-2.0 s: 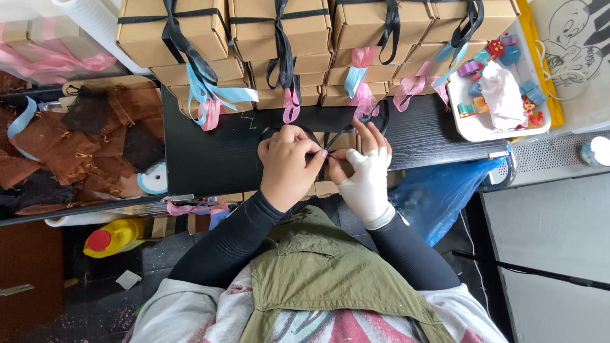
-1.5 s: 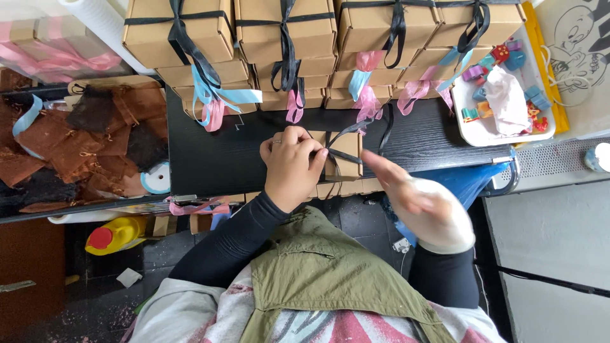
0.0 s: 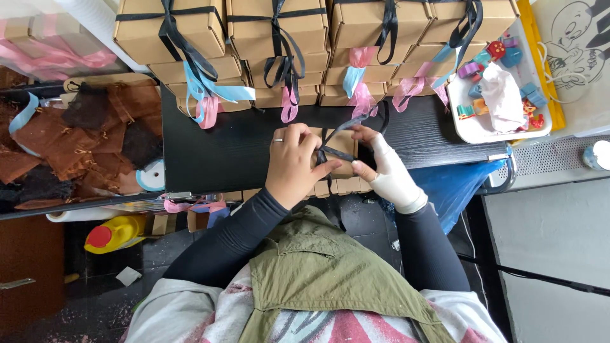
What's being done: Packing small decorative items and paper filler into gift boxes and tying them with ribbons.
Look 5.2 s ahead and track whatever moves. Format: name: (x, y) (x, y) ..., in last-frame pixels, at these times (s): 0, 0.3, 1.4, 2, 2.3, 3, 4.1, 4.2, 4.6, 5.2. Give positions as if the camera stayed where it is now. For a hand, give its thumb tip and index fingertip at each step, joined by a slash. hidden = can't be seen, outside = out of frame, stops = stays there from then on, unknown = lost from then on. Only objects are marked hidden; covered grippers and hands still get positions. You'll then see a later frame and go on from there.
small closed cardboard gift box: (327, 152) (317, 156) (323, 160) (323, 160) (321, 160) (322, 160) (327, 161) (323, 159) (325, 167) (325, 167)
black ribbon: (323, 149) (318, 154) (319, 157) (318, 156) (316, 157) (322, 150) (330, 151) (326, 151) (325, 156) (332, 160)
left hand: (339, 164)/(317, 145) (315, 163)/(295, 124) (294, 159)/(281, 169) (279, 192)/(281, 198) (289, 208)/(308, 193) (322, 159)/(334, 140) (339, 160)/(320, 101) (332, 154)/(323, 111) (322, 155)/(328, 148) (330, 165)/(337, 132)
right hand: (350, 165)/(355, 134) (343, 185)/(350, 178) (351, 166)/(324, 152) (349, 168)/(321, 152) (349, 168)/(319, 153) (350, 165)/(332, 157) (335, 164)/(334, 162) (324, 186)/(330, 180) (345, 165)/(353, 167) (334, 174)/(341, 146)

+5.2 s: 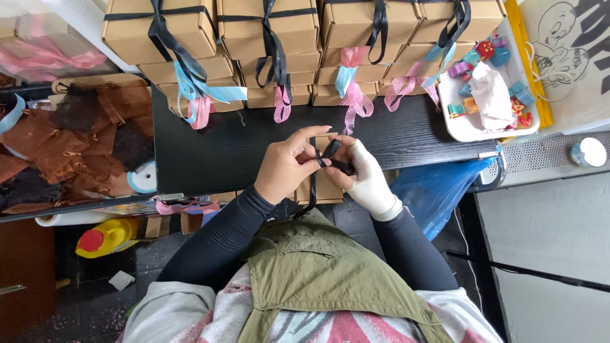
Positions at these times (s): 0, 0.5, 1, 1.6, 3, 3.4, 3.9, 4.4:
small closed cardboard gift box: (318, 168) (322, 163) (322, 166) (319, 156) (233, 160) (206, 130) (204, 142) (204, 142)
black ribbon: (323, 158) (319, 161) (319, 165) (317, 155) (237, 161) (210, 127) (200, 142) (200, 142)
left hand: (322, 162)/(327, 130) (289, 158)/(284, 134) (284, 164)/(277, 159) (282, 167)/(276, 163) (248, 186)/(245, 149) (230, 148)/(222, 121) (222, 191)/(215, 187) (269, 208)/(265, 188)
right hand: (326, 172)/(332, 144) (357, 156)/(366, 156) (378, 159)/(379, 167) (373, 146)/(372, 148) (312, 182)/(325, 142) (326, 163)/(334, 145) (335, 163)/(337, 152) (366, 189)/(365, 193)

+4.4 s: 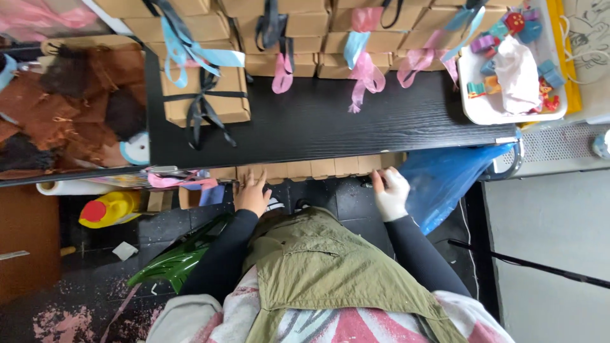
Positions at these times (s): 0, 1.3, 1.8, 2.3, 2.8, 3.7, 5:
open cardboard box with hinged lid: hidden (368, 168) (371, 169) (347, 189) (343, 188) (320, 128) (318, 128)
blue plastic bag: (443, 181) (443, 181) (443, 181) (443, 181) (443, 181) (425, 187) (414, 191)
left hand: (270, 190)/(266, 169) (264, 197)/(255, 175) (263, 196)/(253, 175) (277, 196)/(268, 176) (306, 215)/(307, 194) (276, 106)/(227, 83) (318, 180)/(325, 179)
right hand: (374, 173)/(374, 177) (356, 181)/(376, 161) (367, 172)/(383, 157) (369, 212)/(367, 171) (381, 232)/(354, 167) (404, 201)/(418, 199) (370, 186)/(365, 184)

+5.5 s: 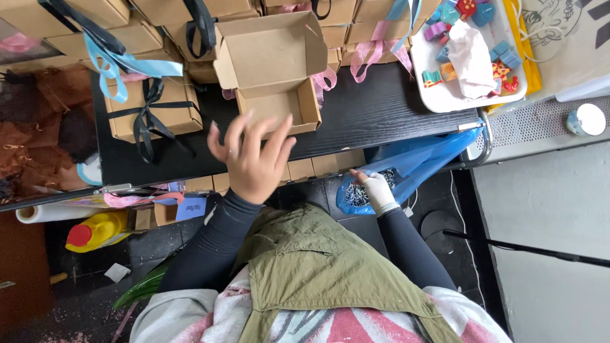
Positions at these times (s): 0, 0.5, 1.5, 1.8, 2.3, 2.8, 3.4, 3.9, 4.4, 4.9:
blue plastic bag: (403, 173) (397, 171) (398, 167) (402, 166) (393, 171) (409, 165) (406, 160) (407, 162) (392, 169) (416, 162)
clump of blue and white shredded paper: hidden hidden (343, 182) (348, 180) (393, 168) (363, 174) (379, 175) (374, 178) (429, 182) (375, 186)
left hand: (292, 137)/(289, 121) (334, 186)/(338, 175) (333, 187)/(339, 168) (344, 194)/(337, 181) (339, 188)/(334, 186) (345, 196)/(346, 177) (344, 187)/(343, 188) (345, 190)/(343, 189) (343, 191)/(334, 191) (354, 187)/(353, 185)
right hand: (358, 172)/(351, 172) (352, 173)/(345, 170) (339, 190)/(344, 179) (347, 190)/(349, 178) (398, 163)/(390, 159) (394, 169)/(377, 163) (378, 177)/(373, 172) (388, 159)/(377, 166) (460, 147)/(445, 158) (422, 157)/(378, 180)

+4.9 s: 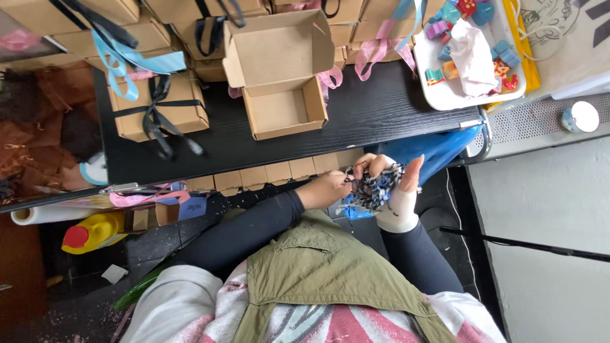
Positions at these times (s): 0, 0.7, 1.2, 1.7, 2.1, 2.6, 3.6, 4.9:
open cardboard box with hinged lid: (280, 82) (280, 82) (280, 82) (280, 82) (280, 82) (283, 41) (287, 60) (296, 69)
blue plastic bag: (415, 162) (434, 123) stops
clump of blue and white shredded paper: (376, 187) (324, 176) (286, 168) (292, 125) (296, 91) (297, 87) (295, 103) (296, 108)
white cloth: (471, 58) (471, 58) (471, 58) (471, 58) (471, 58) (471, 58) (471, 58) (480, 27)
left hand: (352, 188)/(351, 186) (318, 155)/(304, 114) (260, 127)/(293, 96) (304, 138)/(322, 129) (314, 101)/(305, 53) (306, 136)/(288, 114) (294, 134)/(275, 121) (294, 141)/(291, 121)
right hand: (422, 157)/(378, 181) (295, 214)/(293, 164) (288, 190)/(281, 162) (293, 138)/(284, 103) (327, 119)/(333, 92) (309, 132)/(305, 109) (316, 142)/(317, 113) (472, 58)/(494, 53)

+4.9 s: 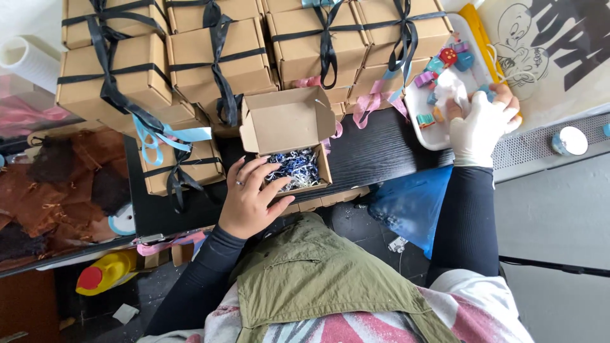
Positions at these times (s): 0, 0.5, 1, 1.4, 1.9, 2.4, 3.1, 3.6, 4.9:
white cloth: (454, 93) (521, 118) (484, 128) (464, 140) (425, 161) (354, 201) (310, 189) (321, 219) (324, 218)
small red and teal ornament: hidden (475, 121) (472, 120) (448, 123) (452, 115) (341, 177) (311, 204) (325, 229) (321, 198)
left hand: (291, 198)/(288, 181) (291, 199)/(284, 174) (292, 199)/(284, 176) (290, 199)/(284, 177) (290, 200)/(285, 178) (339, 213)/(338, 192) (296, 204)/(304, 163) (315, 220)/(320, 195) (314, 208)/(319, 195)
right hand: (453, 106)/(473, 102) (506, 125)/(519, 115) (457, 130)/(492, 124) (437, 137)/(472, 130) (456, 132)/(474, 128) (349, 190)/(356, 183) (333, 204)/(331, 174) (334, 217)/(337, 210) (347, 177)/(310, 181)

